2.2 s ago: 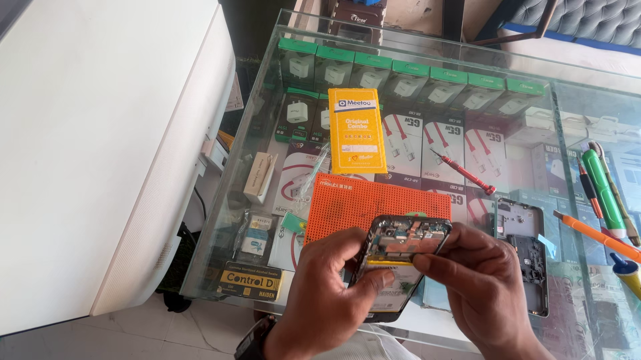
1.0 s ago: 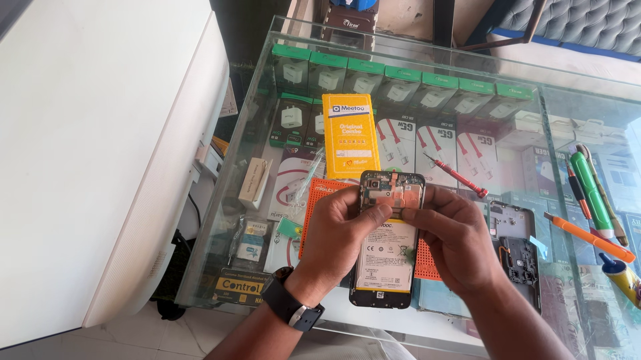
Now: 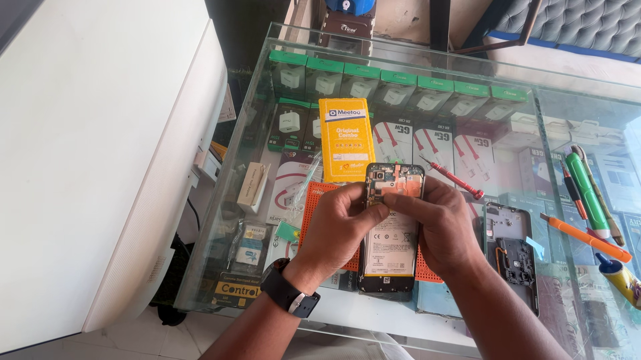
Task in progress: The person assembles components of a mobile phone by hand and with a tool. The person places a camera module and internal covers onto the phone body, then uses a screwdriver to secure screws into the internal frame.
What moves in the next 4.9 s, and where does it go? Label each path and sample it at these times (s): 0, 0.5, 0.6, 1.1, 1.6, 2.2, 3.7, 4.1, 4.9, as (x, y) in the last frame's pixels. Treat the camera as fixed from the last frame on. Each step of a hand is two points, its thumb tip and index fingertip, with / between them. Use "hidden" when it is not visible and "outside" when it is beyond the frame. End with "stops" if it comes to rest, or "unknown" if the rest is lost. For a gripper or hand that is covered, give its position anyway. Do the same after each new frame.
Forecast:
opened phone body with exposed battery: (391, 230) (386, 227) (386, 228) (382, 221) (383, 220) (375, 200) (370, 229) stops
left hand: (387, 208)/(394, 198) (379, 206)/(388, 198) (380, 203)/(389, 193) (376, 183)/(385, 181) (378, 185)/(387, 183) (356, 168)/(365, 162) (335, 216)/(327, 185) (336, 213)/(326, 186) (290, 196)/(279, 183)
right hand: (391, 197)/(388, 187) (405, 183)/(392, 188) (407, 185)/(393, 186) (411, 193)/(391, 185) (405, 191)/(392, 182) (397, 211)/(390, 193) (394, 238)/(389, 192) (390, 259)/(387, 195) (386, 260)/(383, 200)

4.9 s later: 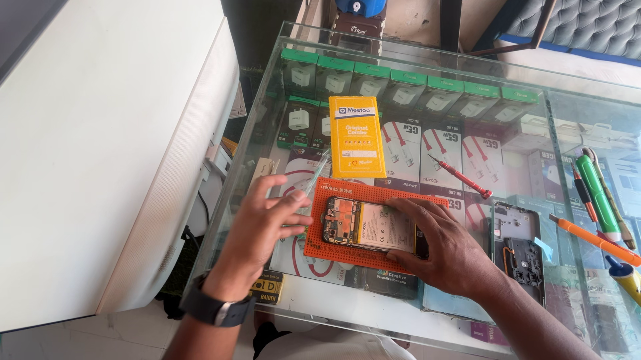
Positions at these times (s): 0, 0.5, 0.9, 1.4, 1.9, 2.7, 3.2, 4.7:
thin orange flex cable with side button: (507, 259) (507, 259) (507, 259) (507, 259) (507, 259) (507, 259) (507, 259) (395, 301)
left hand: (298, 190)/(287, 179) (290, 204)/(289, 195) (340, 239)/(343, 197) (340, 240)/(349, 199) (339, 238)/(349, 202) (316, 238)/(320, 202) (320, 241)/(324, 212) (395, 282)/(396, 283)
right hand: (391, 257)/(389, 198) (388, 256)/(392, 197) (389, 257)/(390, 198) (391, 257)/(390, 195) (440, 241)/(459, 194) (552, 269)/(557, 260) (504, 272)/(520, 241) (436, 295)/(433, 280)

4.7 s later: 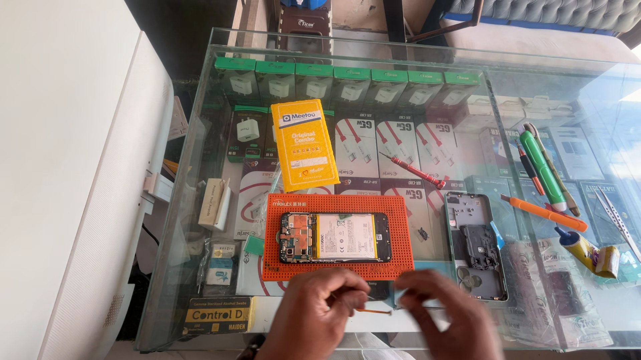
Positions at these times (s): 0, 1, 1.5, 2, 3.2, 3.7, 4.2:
phone back cover with camera holes: (476, 245) (477, 252) (487, 250) (497, 216) (389, 155) stops
thin orange flex cable with side button: (369, 310) (336, 301) (333, 299) stops
black internal cover with camera lenses: (481, 247) (482, 249) (490, 243) (499, 210) (391, 154) (368, 178) (368, 178)
left hand: (362, 296)/(364, 296) (324, 290)/(325, 282) (318, 287)/(320, 285) stops
right hand: (406, 300)/(402, 285) (504, 276)/(515, 256) (520, 268)/(518, 247) (534, 234)/(531, 215) (417, 162)/(407, 136) (424, 167)/(412, 147) (426, 164)/(413, 156)

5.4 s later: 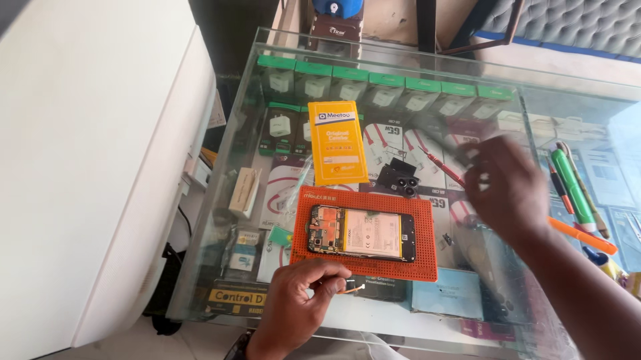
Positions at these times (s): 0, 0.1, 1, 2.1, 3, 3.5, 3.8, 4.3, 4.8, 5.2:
phone back cover with camera holes: (446, 146) (472, 141) (459, 248) (356, 251) (355, 258) (380, 246) (395, 273) (390, 290) (385, 274) (391, 299)
thin orange flex cable with side button: (351, 290) (353, 289) (377, 288) (384, 274) (412, 291) (419, 275) (442, 278) (437, 280) (432, 282) (428, 284)
left hand: (341, 278)/(346, 271) (342, 276)/(347, 270) (360, 273)/(365, 270) (362, 269)/(365, 260) (351, 273)/(353, 252) (388, 314)/(385, 260) (300, 272)/(296, 218) (373, 265)/(421, 254) (403, 323)/(386, 244) (412, 329)/(407, 258)
right hand: (483, 164)/(473, 150) (486, 168)/(479, 153) (504, 261)/(498, 243) (406, 289)/(407, 279) (429, 295)/(429, 276) (440, 283)/(441, 273) (460, 284)/(460, 275) (445, 275)/(434, 250) (436, 283)/(439, 280) (444, 281)/(439, 260)

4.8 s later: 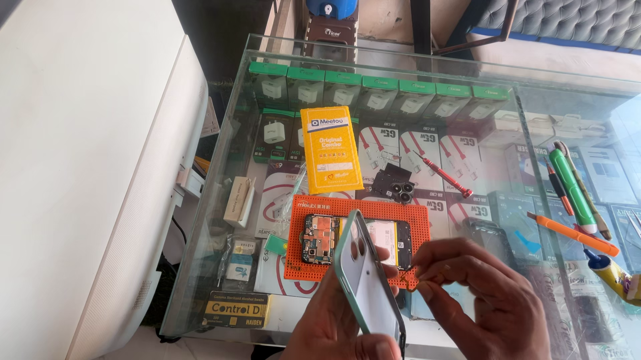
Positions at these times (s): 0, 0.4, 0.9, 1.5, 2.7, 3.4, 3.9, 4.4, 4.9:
phone back cover with camera holes: (371, 285) (377, 310) (387, 317) (361, 323) (365, 319) (371, 325) stops
thin orange flex cable with side button: (420, 290) (415, 293) (416, 294) (432, 297) (380, 288) (381, 294) (380, 301) stops
left hand: (387, 338)/(373, 252) (398, 341)/(394, 267) (401, 354)/(408, 285) (359, 280)/(403, 299) (335, 275)/(372, 266) (350, 282)/(374, 265) (359, 307)/(374, 270) (346, 294)/(373, 272) (359, 301)/(373, 273)
right hand: (423, 291)/(426, 288) (430, 289)/(426, 268) (427, 300)/(433, 291) (432, 291)/(418, 276) (392, 290)/(394, 279) (390, 295)/(398, 281) (393, 299)/(397, 283) (392, 297)/(393, 279) (390, 298)/(397, 284)

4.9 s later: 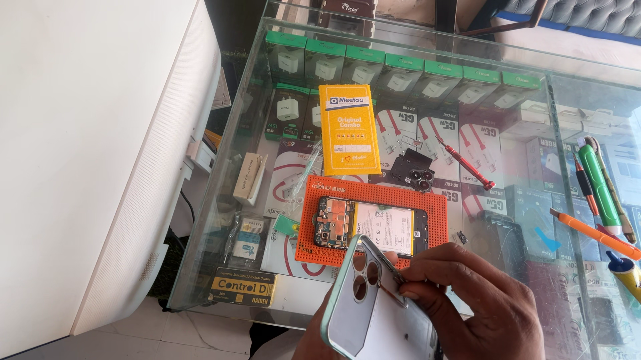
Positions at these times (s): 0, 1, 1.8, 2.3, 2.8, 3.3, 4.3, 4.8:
phone back cover with camera holes: (382, 313) (375, 319) (377, 321) (370, 308) (369, 293) (378, 282) (523, 271) (529, 268)
thin orange flex cable with side button: (392, 294) (392, 294) (392, 298) (381, 277) (385, 270) (395, 266) (531, 260) hidden
left hand: (370, 291)/(385, 264) (372, 295)/(384, 264) (381, 288)/(381, 271) (392, 359)/(359, 237) (374, 340)/(365, 250) (362, 274)/(370, 247) (319, 262)/(318, 221) (289, 249)/(293, 213)
right hand: (406, 290)/(414, 277) (413, 296)/(411, 278) (412, 300)/(411, 284) (394, 279)/(395, 266) (403, 269)/(401, 256) (418, 268)/(411, 254) (546, 268)/(545, 260) (525, 234)/(526, 216)

